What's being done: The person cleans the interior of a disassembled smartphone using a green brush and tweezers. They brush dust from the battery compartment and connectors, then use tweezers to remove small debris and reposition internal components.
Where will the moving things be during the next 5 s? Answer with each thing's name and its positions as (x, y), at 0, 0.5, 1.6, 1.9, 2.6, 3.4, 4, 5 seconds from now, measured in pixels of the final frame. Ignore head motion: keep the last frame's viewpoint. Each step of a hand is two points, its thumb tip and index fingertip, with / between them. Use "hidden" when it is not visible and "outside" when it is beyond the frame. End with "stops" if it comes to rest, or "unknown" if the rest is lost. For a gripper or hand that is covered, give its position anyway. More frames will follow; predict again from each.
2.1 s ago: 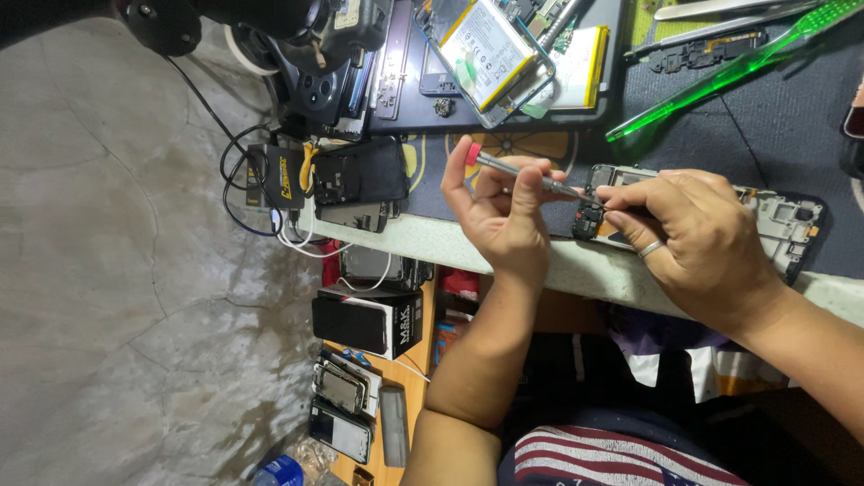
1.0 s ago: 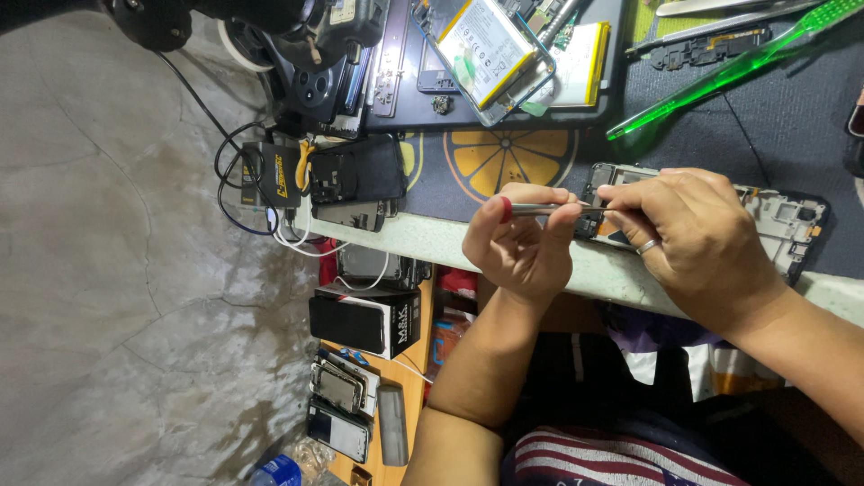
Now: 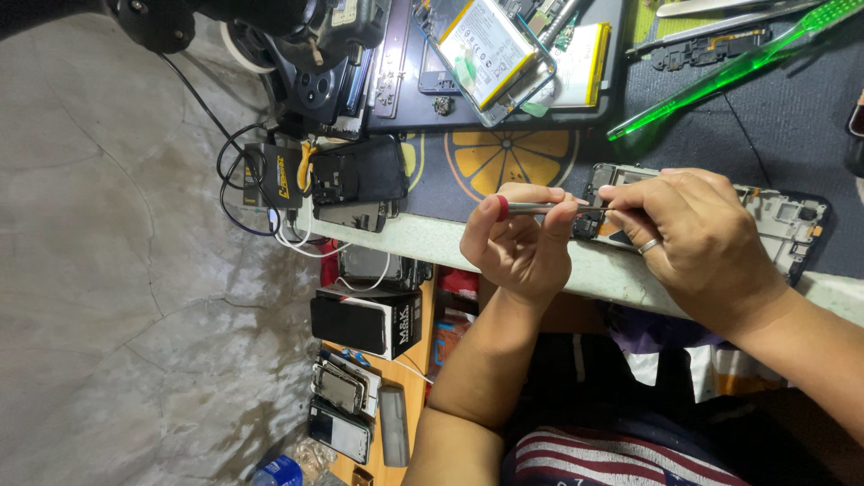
precision screwdriver with red cap: (547, 208) (545, 207) (539, 181) (542, 178) (546, 176) (579, 176) (569, 185) (572, 188)
left hand: (569, 208)/(489, 201) (564, 207)/(488, 199) (562, 182)/(501, 164) (562, 179)/(506, 157) (569, 176)/(515, 151) (593, 180)/(559, 153) (579, 185)/(554, 169) (583, 181)/(566, 154)
right hand: (610, 218)/(613, 196) (609, 219)/(615, 199) (607, 252)/(600, 216) (608, 252)/(602, 215) (604, 252)/(602, 218) (608, 247)/(604, 220) (609, 248)/(603, 219) (618, 250)/(606, 219)

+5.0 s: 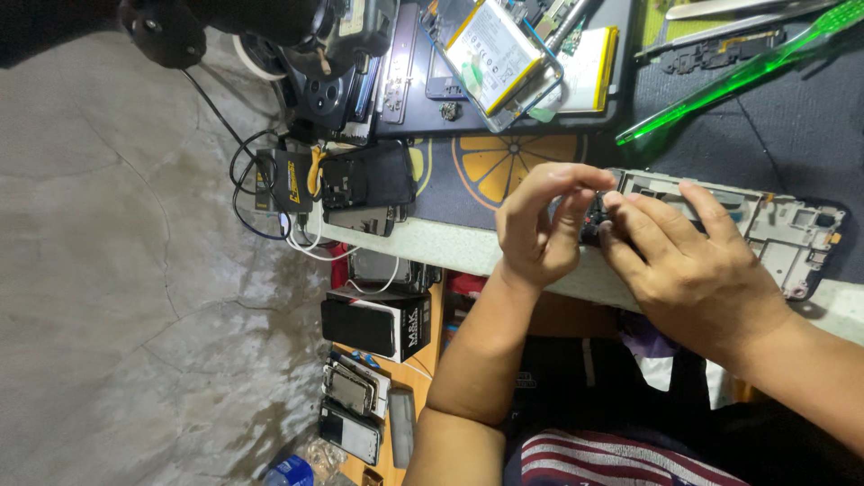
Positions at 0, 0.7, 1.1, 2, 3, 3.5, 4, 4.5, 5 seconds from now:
precision screwdriver with red cap: (581, 190) (564, 183) (462, 178) (513, 187) (546, 188) stops
left hand: (592, 183)/(575, 157) (578, 187)/(548, 159) (476, 172)/(416, 163) (509, 191)/(450, 158) (537, 189)/(481, 147) (543, 191)/(484, 148) (541, 190)/(480, 148) (536, 193)/(470, 156) (547, 199)/(480, 164)
right hand: (628, 253)/(616, 221) (622, 255)/(615, 224) (616, 252)/(612, 219) (607, 245)/(615, 209) (623, 233)/(628, 214) (624, 233)/(630, 218) (626, 233)/(631, 218) stops

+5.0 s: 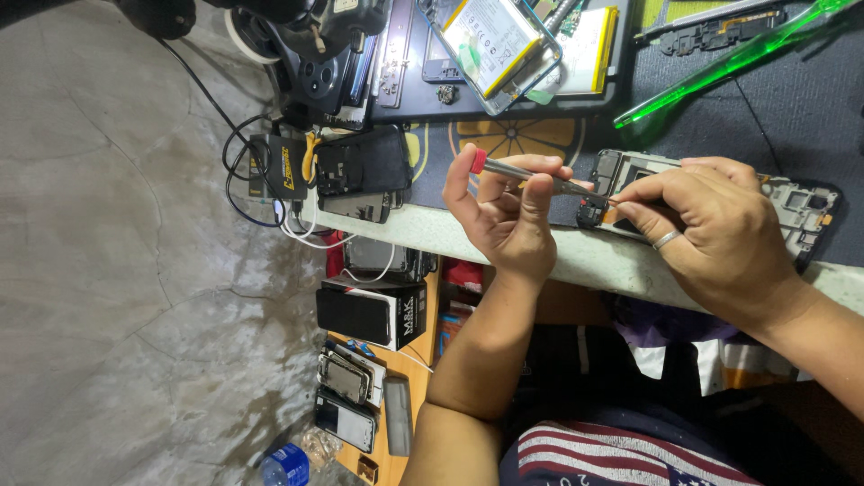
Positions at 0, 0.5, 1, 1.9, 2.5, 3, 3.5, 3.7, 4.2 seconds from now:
precision screwdriver with red cap: (539, 178) (534, 182) (547, 181) (528, 183) (547, 186) (561, 189) (583, 194) (590, 198) (597, 197)
left hand: (540, 183)/(474, 148) (538, 189)/(469, 157) (568, 185)/(510, 169) (551, 188)/(483, 165) (570, 192)/(515, 170) (584, 191)/(535, 169) (604, 187)/(574, 173) (602, 210)/(568, 189) (600, 208)/(584, 195)
right hand: (620, 214)/(628, 206) (624, 210)/(629, 202) (610, 242)/(609, 225) (613, 238)/(604, 225) (615, 242)/(605, 219) (612, 245)/(606, 220) (610, 237)/(612, 213) stops

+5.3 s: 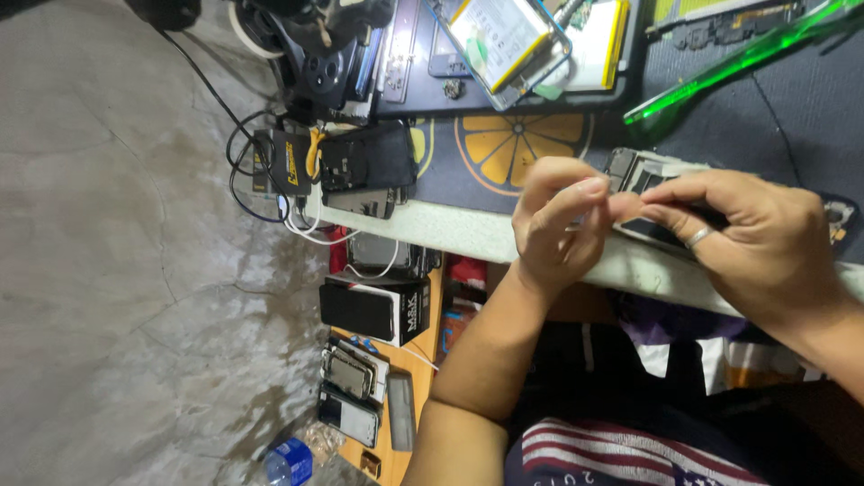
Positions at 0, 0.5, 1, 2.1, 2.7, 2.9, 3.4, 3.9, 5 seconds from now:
precision screwdriver with red cap: hidden hidden hidden hidden (627, 217) (618, 209) (609, 202) (607, 198) (594, 182)
left hand: (619, 189)/(595, 178) (623, 190)/(601, 181) (623, 199)/(615, 187) (611, 189)/(587, 177) (645, 220)/(566, 238) (631, 215)/(553, 227) (611, 205)/(545, 216) (607, 206)/(535, 210) (589, 196)/(508, 181)
right hand: (655, 213)/(657, 198) (652, 220)/(663, 205) (652, 216)/(660, 201) (669, 210)/(662, 195) (728, 170)/(697, 186) (723, 177)/(693, 190) (714, 185)/(678, 194) (729, 176)/(682, 192) (702, 187)/(669, 198)

